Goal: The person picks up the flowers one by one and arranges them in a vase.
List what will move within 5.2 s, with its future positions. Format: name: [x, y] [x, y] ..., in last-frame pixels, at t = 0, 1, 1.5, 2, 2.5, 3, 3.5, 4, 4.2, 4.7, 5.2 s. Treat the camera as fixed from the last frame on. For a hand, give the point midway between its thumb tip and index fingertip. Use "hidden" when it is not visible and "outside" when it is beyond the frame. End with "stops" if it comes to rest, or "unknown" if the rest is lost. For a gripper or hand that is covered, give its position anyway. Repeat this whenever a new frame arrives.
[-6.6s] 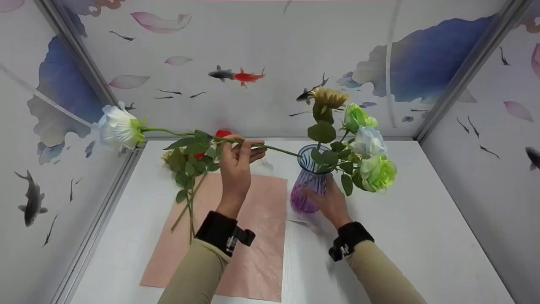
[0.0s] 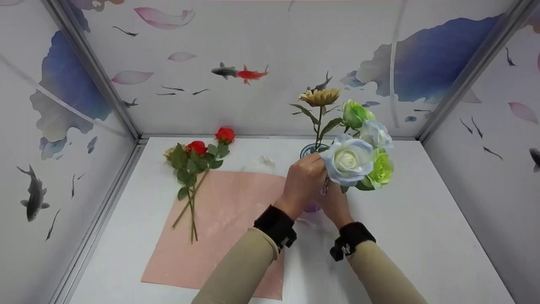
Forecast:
pale blue rose: [347, 160] [367, 162] [373, 171] [350, 164] stops
left hand: [329, 166] [340, 163] [342, 164] [332, 168] [309, 163] [278, 169] [250, 171] [224, 178] [220, 184] [212, 195] [207, 196]

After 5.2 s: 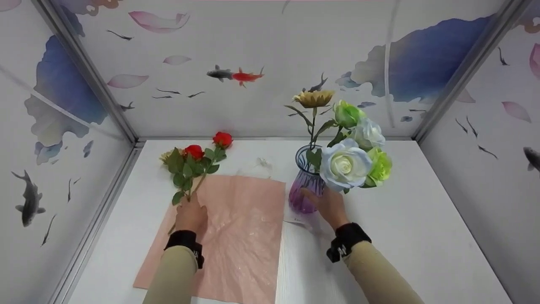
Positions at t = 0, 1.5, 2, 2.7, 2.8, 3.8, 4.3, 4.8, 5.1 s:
red rose: [213, 157] [220, 158] [223, 151] [191, 123] [184, 117] [162, 105] [161, 106] [182, 103] [210, 105]
yellow sunflower: [169, 160] [158, 166] stops
pink wrapping sheet: [215, 236] [222, 224] stops
left hand: [204, 199] [213, 202] [207, 195] [206, 167] [209, 163] [239, 143] [249, 139] [268, 141] [283, 146]

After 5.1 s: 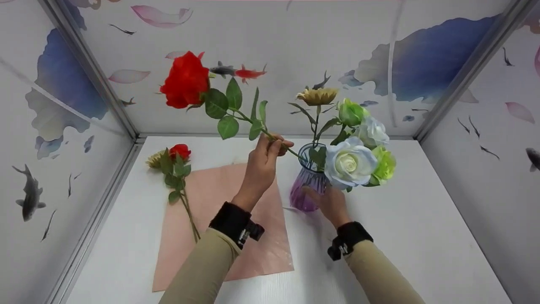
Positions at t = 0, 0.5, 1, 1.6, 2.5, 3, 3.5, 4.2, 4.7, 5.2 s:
red rose: [215, 101] [262, 112] [278, 136] [287, 152] [307, 173] [300, 166] [309, 160] [320, 152] [310, 150] [301, 149]
left hand: [286, 143] [303, 155] [304, 165] [309, 172] [310, 169] [307, 168] [309, 162] [310, 176] [302, 175] [283, 173]
right hand: [314, 178] [315, 177] [315, 178] [317, 180] [319, 189] [319, 183] [318, 180] stops

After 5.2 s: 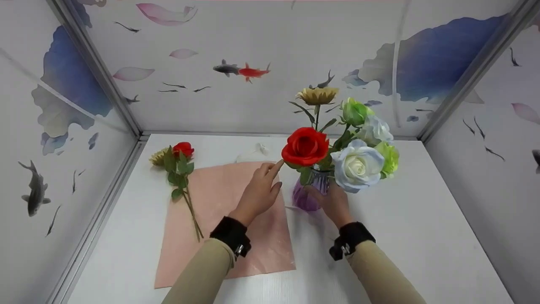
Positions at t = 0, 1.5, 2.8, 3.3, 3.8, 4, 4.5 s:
red rose: [181, 167] [181, 167] hidden hidden [163, 162] stops
yellow sunflower: [162, 161] [162, 161] [162, 161] [162, 161] [148, 167] [151, 168] [156, 175]
left hand: [286, 172] [215, 181] unknown

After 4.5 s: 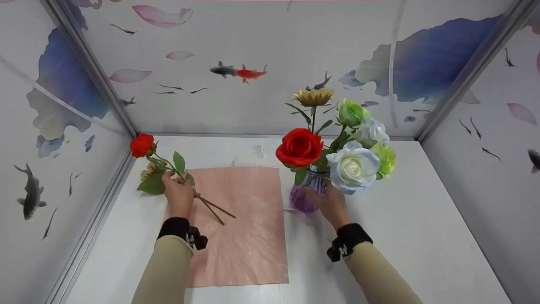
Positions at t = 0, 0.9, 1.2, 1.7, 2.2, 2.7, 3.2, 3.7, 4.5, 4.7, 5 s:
red rose: [162, 165] [176, 145] [179, 139] [181, 126] [185, 121] [210, 118] [204, 119] [217, 117] [256, 119] [268, 120] [281, 129]
left hand: [187, 176] [202, 158] [210, 149] [219, 135] [226, 132] [247, 134] [247, 133] [259, 138] [287, 153] [292, 156] [298, 158]

